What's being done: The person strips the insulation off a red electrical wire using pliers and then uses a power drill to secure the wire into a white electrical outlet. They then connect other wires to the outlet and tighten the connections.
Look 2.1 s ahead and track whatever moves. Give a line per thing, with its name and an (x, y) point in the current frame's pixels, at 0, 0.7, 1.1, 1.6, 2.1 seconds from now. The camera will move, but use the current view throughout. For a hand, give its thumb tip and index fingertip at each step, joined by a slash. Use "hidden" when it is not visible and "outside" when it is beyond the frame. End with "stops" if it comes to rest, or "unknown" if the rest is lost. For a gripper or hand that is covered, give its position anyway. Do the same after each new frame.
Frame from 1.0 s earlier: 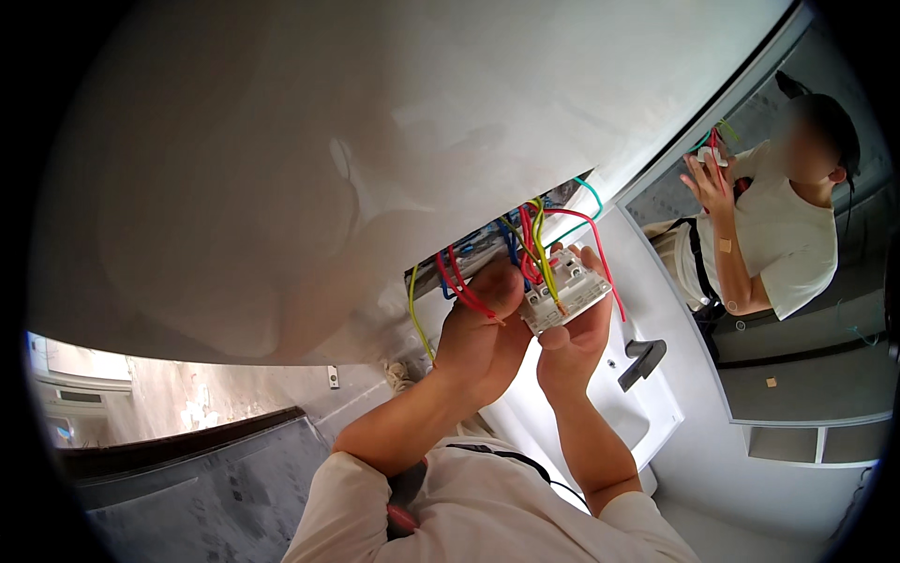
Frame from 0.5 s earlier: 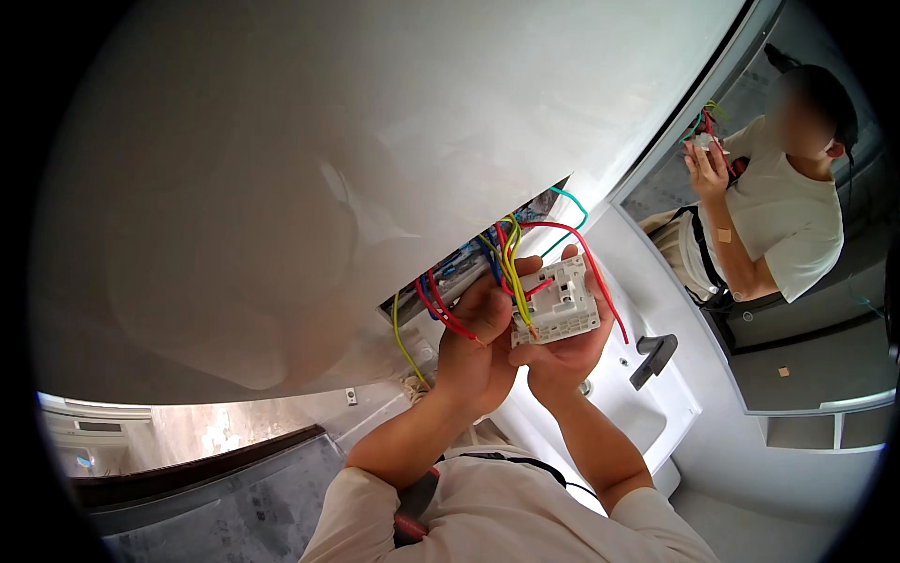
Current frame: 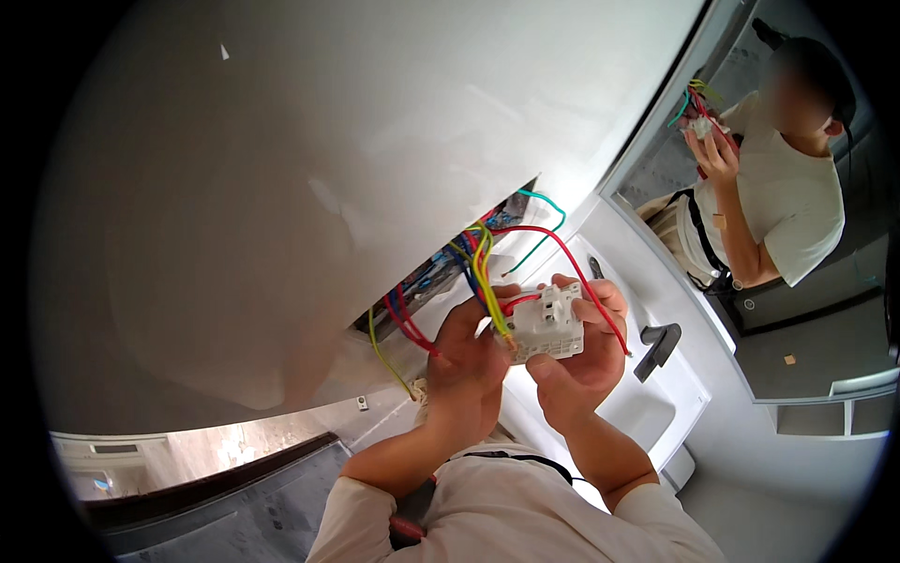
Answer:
white electrical outlet: (546, 324) (545, 331) (507, 343) (518, 347) (537, 329)
bunch of yellow-green wires: (485, 281) (485, 281) (485, 281) (463, 279) (491, 246)
left hand: (500, 342)/(498, 289) (480, 325)/(480, 298) (482, 411)/(457, 359) (434, 347)/(456, 322) (488, 327)/(512, 308)
right hand: (534, 357)/(575, 303) (572, 336)/(561, 262) (569, 311)/(487, 314) (493, 413)/(542, 283) (503, 391)/(569, 269)

